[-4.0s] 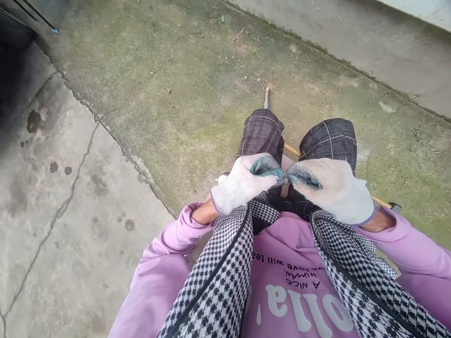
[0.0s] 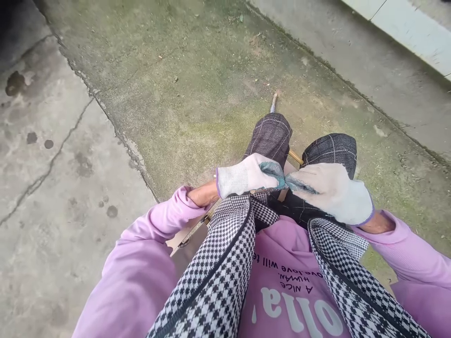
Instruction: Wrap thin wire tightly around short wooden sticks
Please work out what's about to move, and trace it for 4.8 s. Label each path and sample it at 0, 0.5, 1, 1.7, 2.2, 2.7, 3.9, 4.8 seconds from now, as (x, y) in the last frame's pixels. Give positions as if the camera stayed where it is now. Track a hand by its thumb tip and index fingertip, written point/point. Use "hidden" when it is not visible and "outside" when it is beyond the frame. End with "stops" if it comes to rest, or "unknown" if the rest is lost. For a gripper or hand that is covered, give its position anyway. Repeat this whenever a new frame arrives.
wire-wrapped wooden stick: (258, 192) (261, 192) (263, 192) (265, 190) (264, 189) (267, 188) (273, 189) (278, 193)
thin wire: hidden (287, 179) hidden hidden hidden (287, 182) (302, 164) (339, 141)
right hand: (291, 186)/(290, 188) (282, 180)/(286, 182) (288, 181)/(284, 184) (291, 181)/(285, 182) (293, 182)/(286, 186) (292, 181)/(285, 182) (315, 168)/(310, 168) (354, 143)/(353, 133)

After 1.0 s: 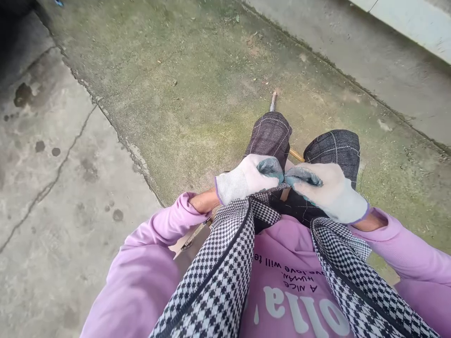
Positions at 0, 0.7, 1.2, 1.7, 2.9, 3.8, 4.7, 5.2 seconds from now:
wire-wrapped wooden stick: (264, 192) (265, 191) (264, 190) (267, 189) (273, 189) (279, 193) (368, 0) (341, 41)
thin wire: hidden hidden hidden (287, 181) (303, 163) (339, 138) (357, 41) (352, 65)
left hand: (280, 183)/(277, 183) (283, 176)/(283, 179) (283, 179)/(282, 184) (278, 179)/(280, 185) (275, 171)/(284, 165) (266, 199)/(270, 193) (363, 12)/(351, 35) (335, 47)/(332, 57)
right hand: (288, 181)/(284, 184) (292, 180)/(286, 181) (293, 182)/(287, 186) (292, 180)/(286, 182) (317, 166)/(311, 167) (355, 140)/(354, 130) (364, 22)/(354, 49) (378, 41)/(367, 56)

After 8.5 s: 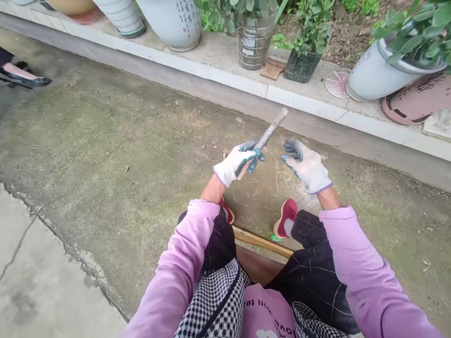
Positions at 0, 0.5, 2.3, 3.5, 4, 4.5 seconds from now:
wire-wrapped wooden stick: (262, 142) (262, 152) (262, 157) hidden (243, 150) hidden
thin wire: (275, 164) (266, 174) (273, 166) (274, 171) (255, 165) (269, 160)
left hand: (261, 154)/(264, 148) (254, 165)/(258, 156) (252, 172)/(257, 164) unknown
right hand: (277, 155)/(281, 145) (270, 170)/(273, 174) (279, 160)/(277, 163) (282, 162)/(281, 164) (265, 173)/(263, 177) (276, 159)/(273, 163)

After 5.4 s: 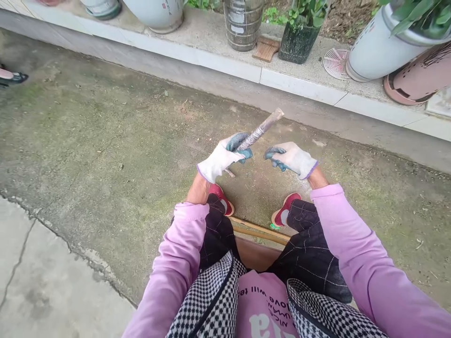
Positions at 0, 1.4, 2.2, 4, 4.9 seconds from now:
wire-wrapped wooden stick: hidden (260, 138) (279, 144) (264, 163) (266, 165)
thin wire: (262, 152) (259, 151) (267, 152) (255, 166) (254, 158)
right hand: (267, 158)/(264, 160) (270, 155)/(271, 151) (286, 154)/(286, 154) (276, 176)/(273, 169) (276, 179)/(273, 173)

